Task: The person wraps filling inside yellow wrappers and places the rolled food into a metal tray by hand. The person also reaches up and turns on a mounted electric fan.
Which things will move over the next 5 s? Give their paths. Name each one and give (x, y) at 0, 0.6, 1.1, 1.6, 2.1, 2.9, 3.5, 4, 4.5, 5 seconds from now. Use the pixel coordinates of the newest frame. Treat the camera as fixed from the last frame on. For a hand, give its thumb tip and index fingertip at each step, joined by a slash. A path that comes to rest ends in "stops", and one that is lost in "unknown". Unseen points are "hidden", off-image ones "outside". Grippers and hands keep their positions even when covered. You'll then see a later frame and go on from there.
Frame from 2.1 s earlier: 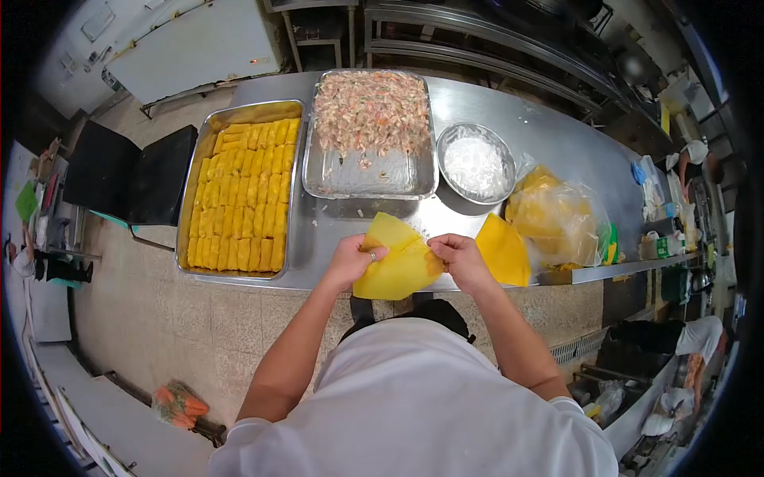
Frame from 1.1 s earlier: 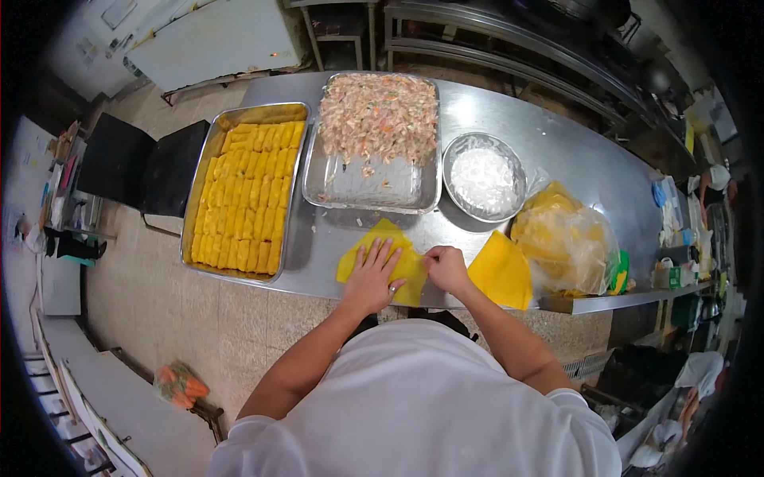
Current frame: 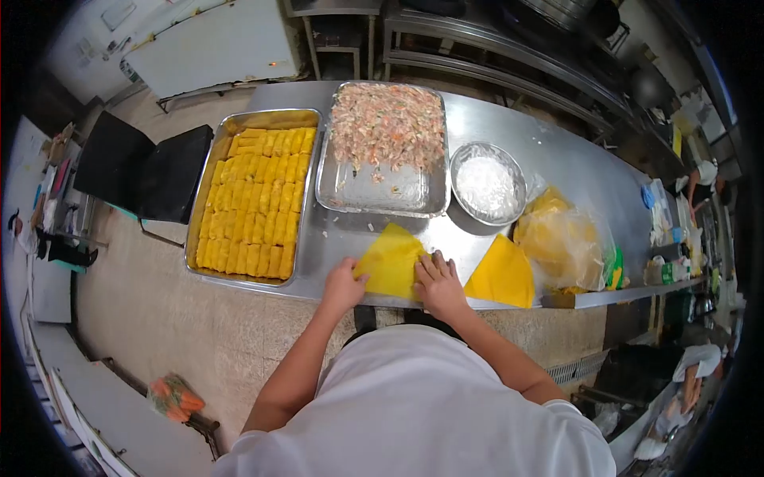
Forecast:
portion of pink meat filling: hidden hidden (374, 180) (359, 200) (352, 201) (387, 277) stops
small pinch of pink meat filling: hidden hidden hidden hidden hidden hidden hidden (339, 187) (375, 181) (395, 178)
right hand: (420, 286)/(419, 267) (389, 157)/(386, 138) (370, 177)/(366, 174) (364, 198)/(359, 197) (351, 203)/(354, 205) (396, 284)/(395, 279) (397, 205)/(395, 199) (339, 184)/(339, 189) (373, 184)/(376, 186) (397, 181)/(399, 183)

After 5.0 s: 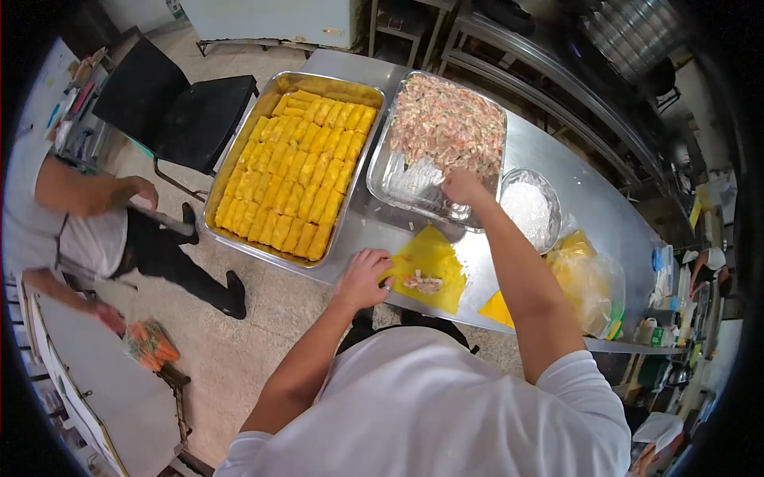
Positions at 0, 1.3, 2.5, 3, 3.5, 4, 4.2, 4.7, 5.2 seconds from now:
yellow wrapper: (427, 270) (427, 270) (428, 270) (433, 271) (434, 272) (433, 278) (432, 287) (436, 276) (436, 272)
small pinch of pink meat filling: (445, 182) (426, 285) (430, 282) (433, 282) hidden hidden hidden hidden hidden
left hand: (389, 279)/(391, 265) (391, 280)/(392, 267) (390, 285)/(381, 280) (412, 287)/(403, 283) (420, 307)/(427, 284) (414, 314)/(431, 280) (409, 315)/(427, 292) (422, 294)/(426, 287) (424, 292)/(427, 283)
right hand: (447, 186)/(448, 188) (431, 297)/(425, 292) (455, 282)/(461, 277) (449, 295)/(449, 293) (438, 302)/(437, 294) (444, 317)/(443, 289) (441, 317)/(436, 295) (434, 305)/(436, 296) (435, 300)/(436, 290)

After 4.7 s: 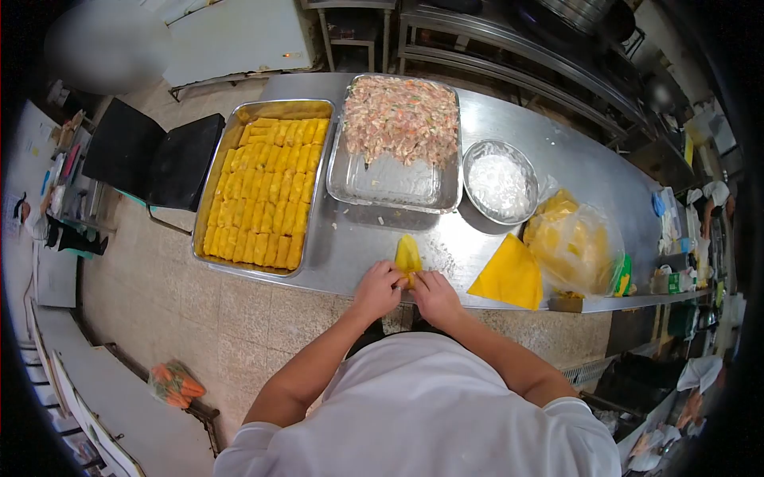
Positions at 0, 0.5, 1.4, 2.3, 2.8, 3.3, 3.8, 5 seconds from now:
yellow wrapper: (408, 262) (408, 259) (410, 256) (413, 263) (413, 263) (412, 262) (412, 257) (403, 242)
left hand: (401, 283)/(404, 276) (402, 281)/(403, 271) (403, 273)/(409, 258) (405, 279)/(409, 264) (405, 279)/(408, 264) (406, 278)/(409, 263) (406, 271)/(407, 256) (390, 254)/(385, 240)
right hand: (415, 292)/(415, 282) (415, 287)/(414, 276) (418, 276)/(414, 260) (487, 216)/(474, 207) (434, 254)/(412, 240) (446, 263)/(432, 247) (421, 273)/(419, 261) (411, 251)/(402, 227)

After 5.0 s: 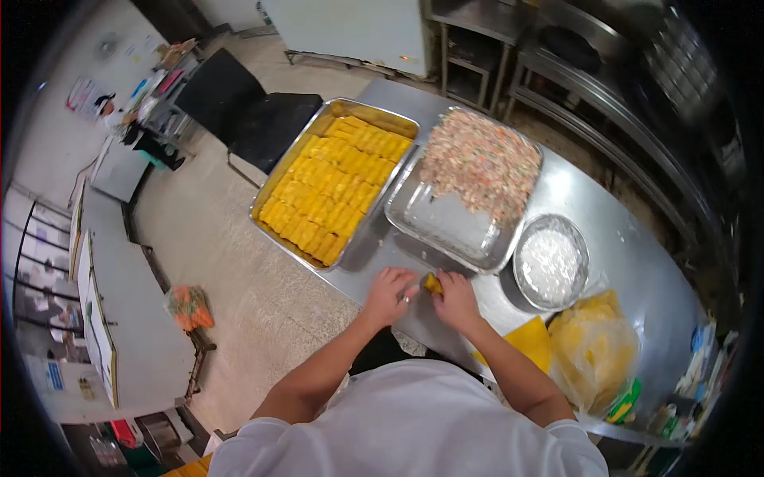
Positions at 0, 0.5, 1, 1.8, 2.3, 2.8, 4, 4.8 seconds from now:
yellow wrapper: (433, 284) (397, 181) (371, 133) (362, 125) stops
left hand: (414, 290)/(415, 276) (331, 245)/(328, 232) (322, 241)/(320, 229) (319, 239)/(318, 229) (275, 289)/(270, 281) (267, 323)/(262, 312) (448, 370)/(453, 359) (505, 366)/(511, 356)
right hand: (437, 295)/(439, 270) (370, 183)/(370, 172) (354, 128)/(346, 130) (342, 130)/(334, 124) (305, 262)/(294, 250) (298, 323)/(286, 310) (492, 370)/(498, 362) (526, 360)/(523, 359)

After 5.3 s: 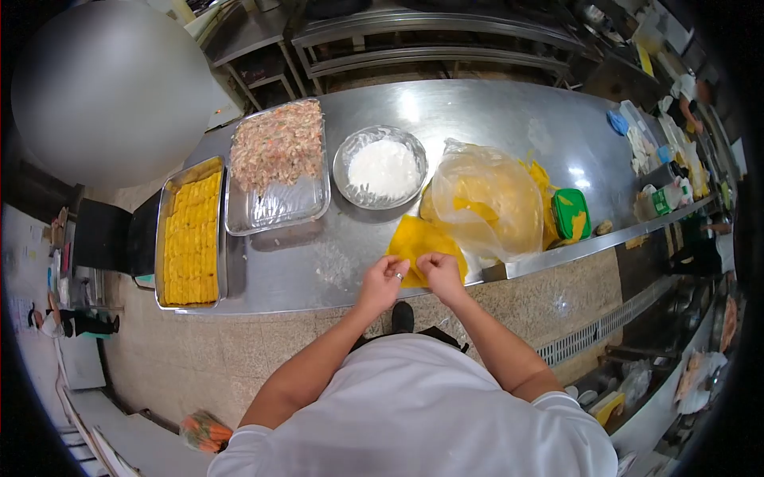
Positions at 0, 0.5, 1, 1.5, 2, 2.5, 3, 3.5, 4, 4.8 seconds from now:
yellow wrapper: (423, 248) (381, 282) (381, 282) (381, 282) (413, 258) (419, 254) (424, 250) (392, 279) (344, 278) (357, 278)
yellow wrapper: hidden hidden hidden hidden hidden hidden hidden (398, 282) (365, 279) (382, 272)
left hand: (404, 266)/(401, 262) (284, 304)/(278, 298) (224, 376)/(221, 372) (298, 320)/(297, 309) (366, 314)/(371, 304) (405, 283)/(404, 270) (408, 250)/(398, 224) (371, 250)/(371, 243) (335, 239)/(340, 234) (367, 269)/(367, 269)
right hand: (418, 262)/(416, 265) (301, 300)/(294, 295) (232, 373)/(226, 370) (316, 319)/(317, 309) (454, 261)/(458, 260) (453, 258)/(454, 253) (444, 268)/(442, 264) (428, 272)/(431, 276) (395, 269)/(393, 266) (383, 262)/(379, 265)

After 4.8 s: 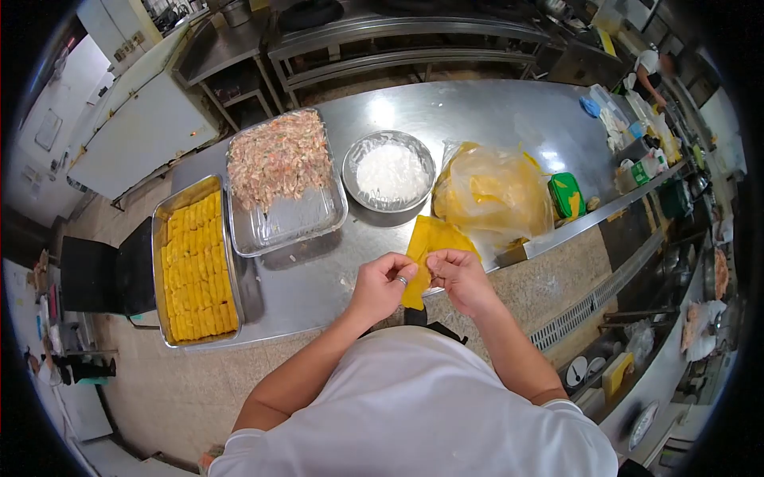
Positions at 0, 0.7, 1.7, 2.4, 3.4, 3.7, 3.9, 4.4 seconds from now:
yellow wrapper: (415, 277) (373, 263) (381, 280) (362, 292) (283, 273) (312, 288) (304, 297) (326, 288)
left hand: (412, 269)/(411, 269) (360, 246)/(367, 241) (374, 260)/(377, 249) (359, 264)/(362, 261) (276, 254)/(285, 241) (296, 255)/(305, 243) (321, 268)/(320, 254) (330, 267)/(330, 260)
right hand: (430, 258)/(425, 262) (468, 253)/(469, 240) (402, 249)/(396, 252) (390, 261)/(384, 256) (377, 226)/(375, 224) (334, 244)/(332, 241) (337, 251)/(331, 241) (354, 257)/(346, 251)

